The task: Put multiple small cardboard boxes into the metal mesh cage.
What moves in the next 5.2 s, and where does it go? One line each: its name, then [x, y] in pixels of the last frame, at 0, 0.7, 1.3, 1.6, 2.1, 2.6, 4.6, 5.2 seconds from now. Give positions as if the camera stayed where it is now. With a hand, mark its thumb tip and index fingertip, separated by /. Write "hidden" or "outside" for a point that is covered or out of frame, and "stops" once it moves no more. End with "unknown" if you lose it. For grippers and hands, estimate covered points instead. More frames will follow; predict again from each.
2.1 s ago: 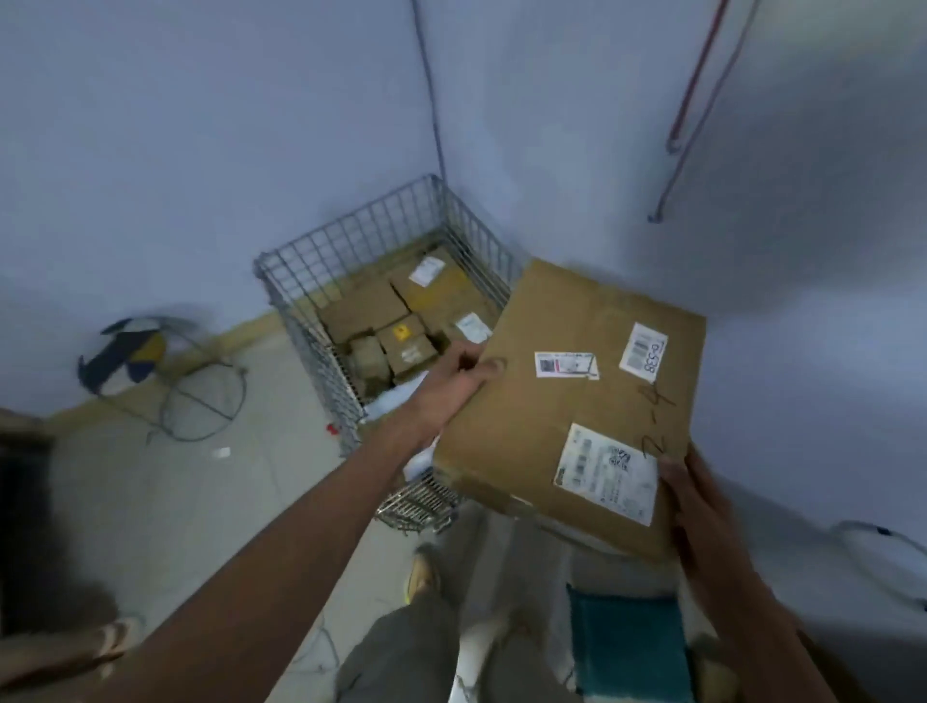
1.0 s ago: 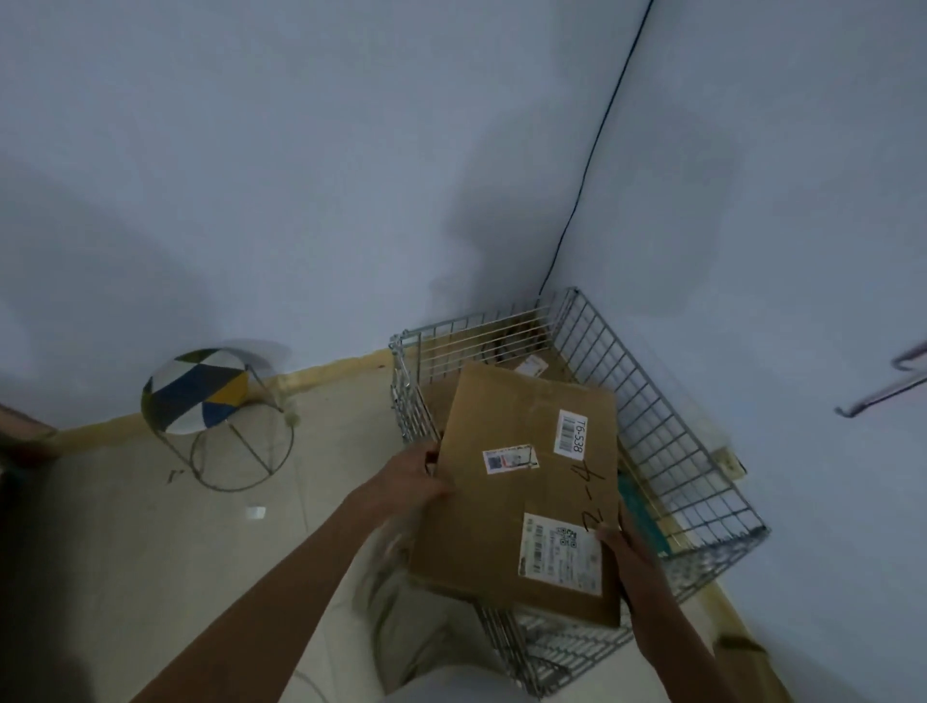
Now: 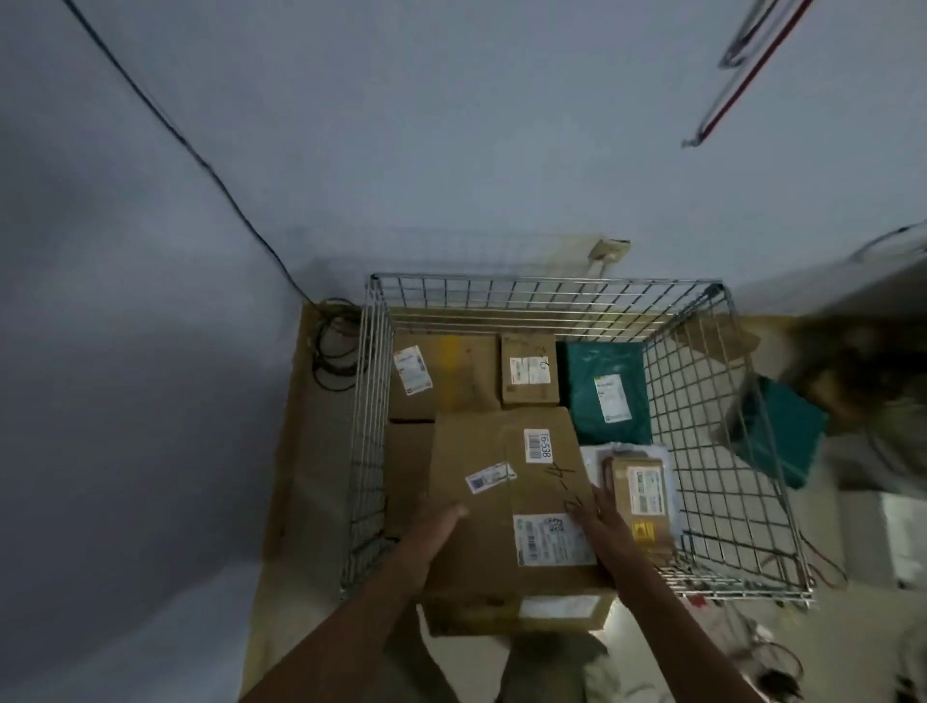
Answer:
large cardboard box marked 2-4: [514, 515] [436, 380] stops
flat cardboard box marked 4-4: [717, 338] [717, 338] [717, 338] [717, 338] [717, 338] [717, 338] [783, 375] outside
small plain cardboard box: hidden hidden hidden hidden hidden hidden [915, 353] outside
left hand: [467, 507]/[445, 494] [428, 461]/[416, 418] [512, 435]/[493, 404] [764, 530]/[747, 473] outside/[914, 594] outside [848, 338]/[814, 338] outside
right hand: [565, 495]/[568, 489] [465, 427]/[475, 396] [587, 441]/[588, 428] [854, 601]/[855, 602] outside outside [921, 349]/outside outside

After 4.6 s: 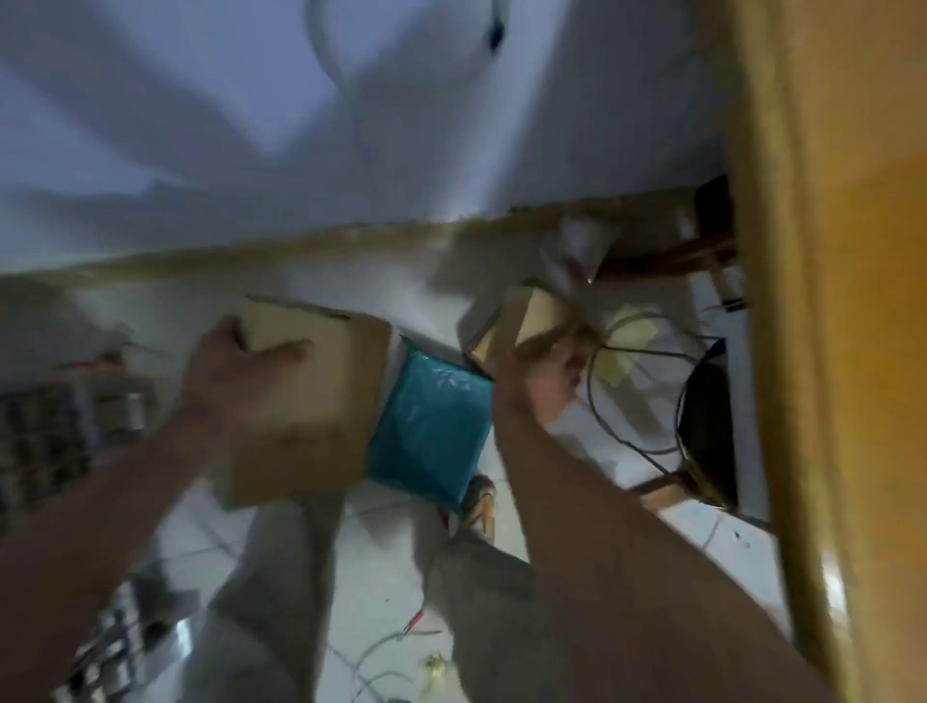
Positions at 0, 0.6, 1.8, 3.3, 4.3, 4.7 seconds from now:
flat cardboard box marked 4-4: [301, 403] outside hidden outside hidden hidden
small plain cardboard box: [524, 330] hidden hidden outside hidden hidden

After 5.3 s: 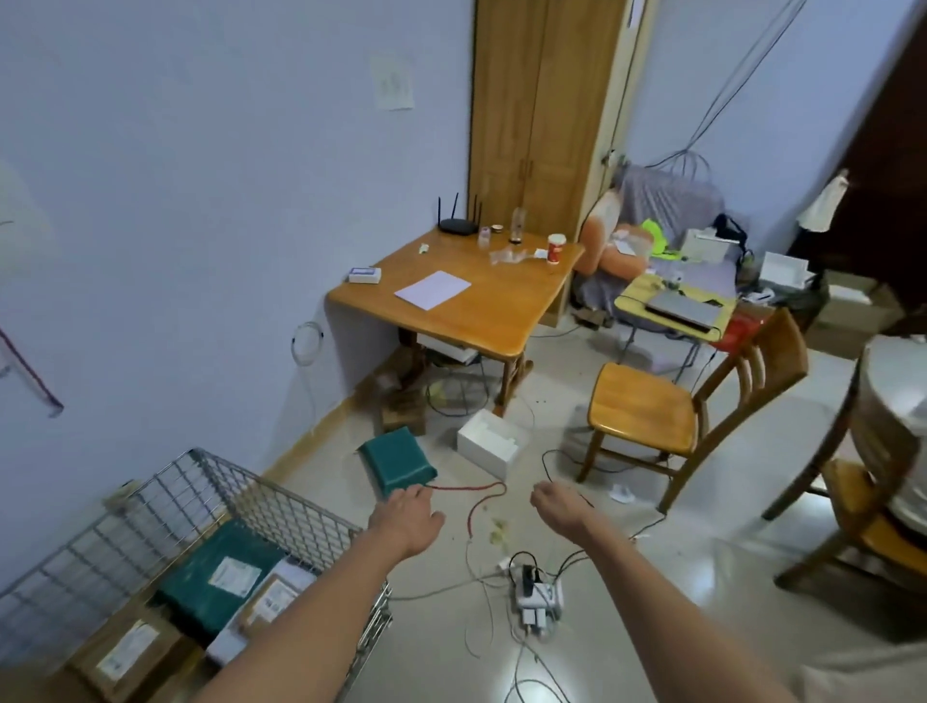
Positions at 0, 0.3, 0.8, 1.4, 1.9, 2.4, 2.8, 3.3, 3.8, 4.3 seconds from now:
cardboard box with green logo: [404, 412] [404, 412] [404, 412] [404, 412] [404, 412] [404, 412] [403, 407] [377, 389] [322, 360] [292, 412]
left hand: [441, 507]/[427, 493] [475, 480]/[464, 469] [451, 432]/[442, 430] [395, 413]/[385, 418] [387, 391]/[379, 400] [385, 403]/[377, 410] [386, 416]/[378, 421] [346, 386]/[350, 406] [301, 355]/[307, 377] [297, 426]/[296, 442]
right hand: [536, 494]/[535, 510] [554, 485]/[551, 494] [534, 435]/[540, 433] [472, 401]/[473, 405] [451, 385]/[452, 390] [417, 406]/[422, 413] [413, 406]/[424, 407] [393, 372]/[400, 377] [337, 331]/[334, 330] [298, 372]/[284, 383]

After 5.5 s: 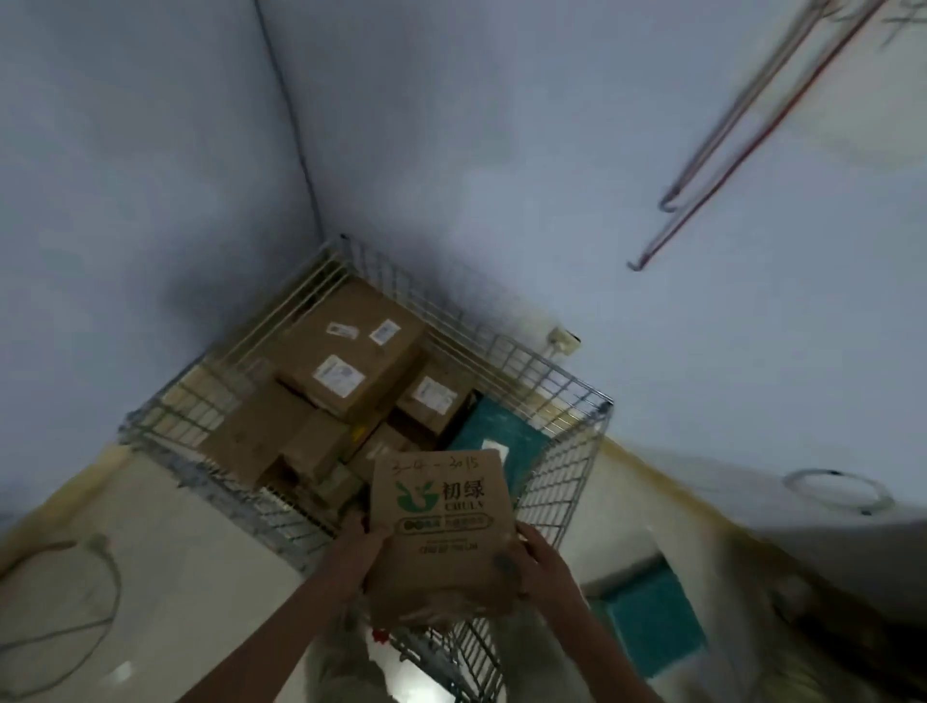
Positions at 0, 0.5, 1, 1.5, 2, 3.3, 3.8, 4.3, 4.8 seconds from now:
cardboard box with green logo: [442, 533] [426, 565] [487, 465] [499, 436] [515, 445] stops
teal plastic parcel: [647, 619] [647, 619] [647, 619] [647, 619] [647, 619] [647, 619] [647, 619] [656, 616] [748, 598]
left hand: [390, 525]/[373, 514] [380, 537]/[378, 503] [462, 456]/[457, 422] [466, 438]/[465, 409] [493, 460]/[493, 440] outside [696, 645]/[683, 630] [659, 604]/[642, 590] [746, 538]/[717, 552]
right hand: [505, 537]/[501, 526] [480, 624]/[490, 600] [503, 496]/[527, 502] [509, 464]/[535, 462] [536, 489]/[554, 479] outside [740, 701]/outside [669, 631]/[664, 644] [790, 608]/[781, 627]

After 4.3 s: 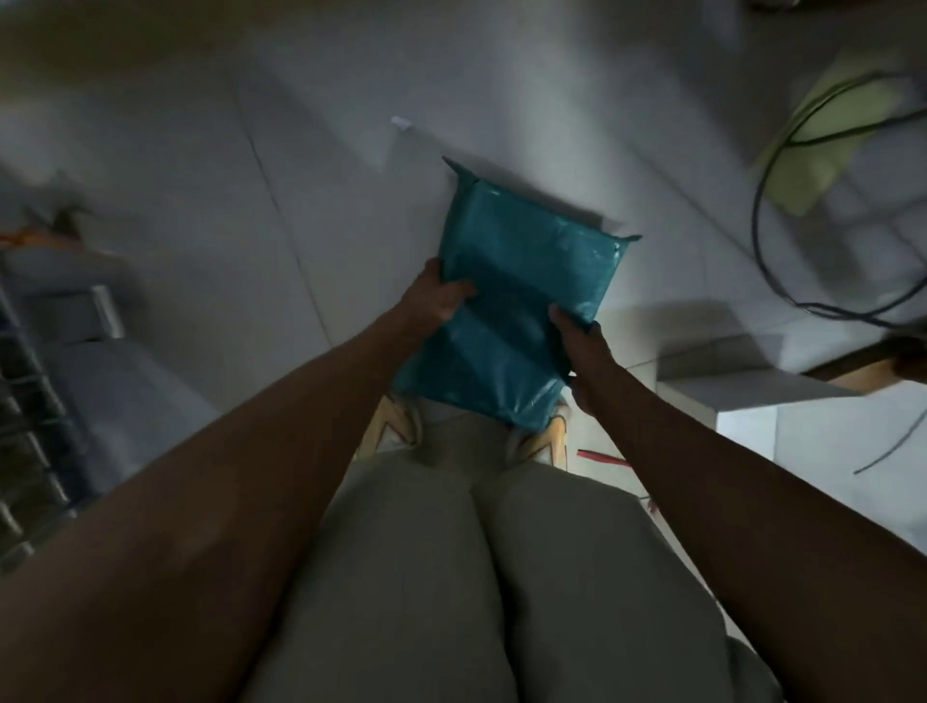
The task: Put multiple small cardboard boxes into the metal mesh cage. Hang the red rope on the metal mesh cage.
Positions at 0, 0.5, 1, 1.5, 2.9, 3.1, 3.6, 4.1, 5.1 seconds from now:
teal plastic parcel: [510, 302] [422, 318] hidden hidden hidden hidden hidden hidden hidden

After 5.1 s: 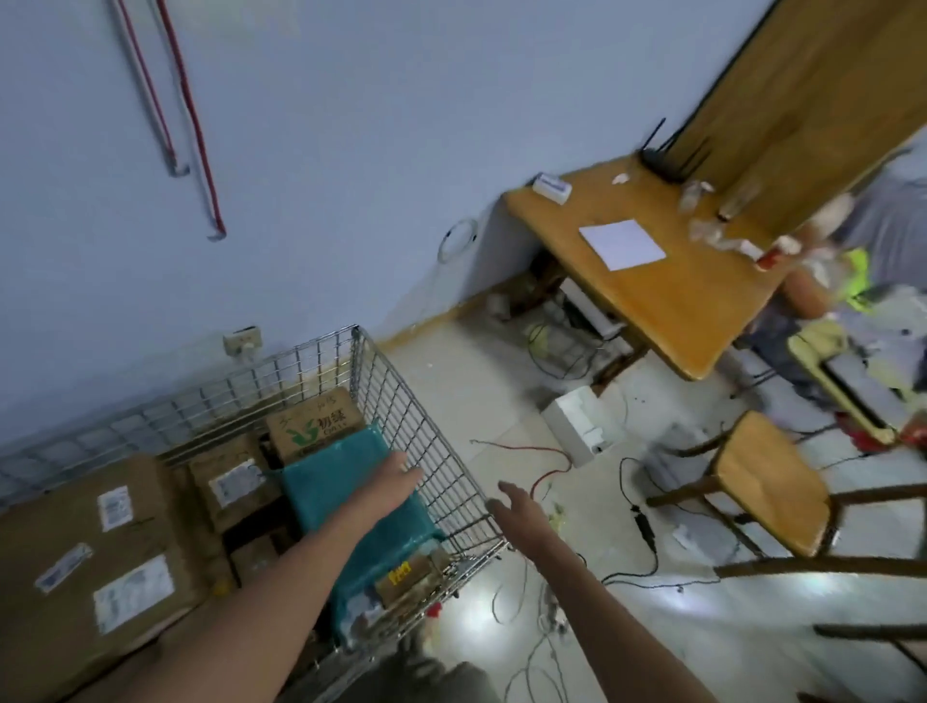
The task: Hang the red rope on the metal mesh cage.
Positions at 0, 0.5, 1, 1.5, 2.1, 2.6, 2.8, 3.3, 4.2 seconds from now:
red rope with metal hooks: [184, 101] [184, 101] [184, 101] [184, 101] outside outside outside hidden hidden
left hand: [421, 464]/[410, 457] [506, 476]/[488, 458] [380, 254]/[337, 231] outside outside outside outside unknown
right hand: [488, 501]/[499, 488] [573, 527]/[578, 527] [493, 249]/[483, 232] outside outside outside outside unknown

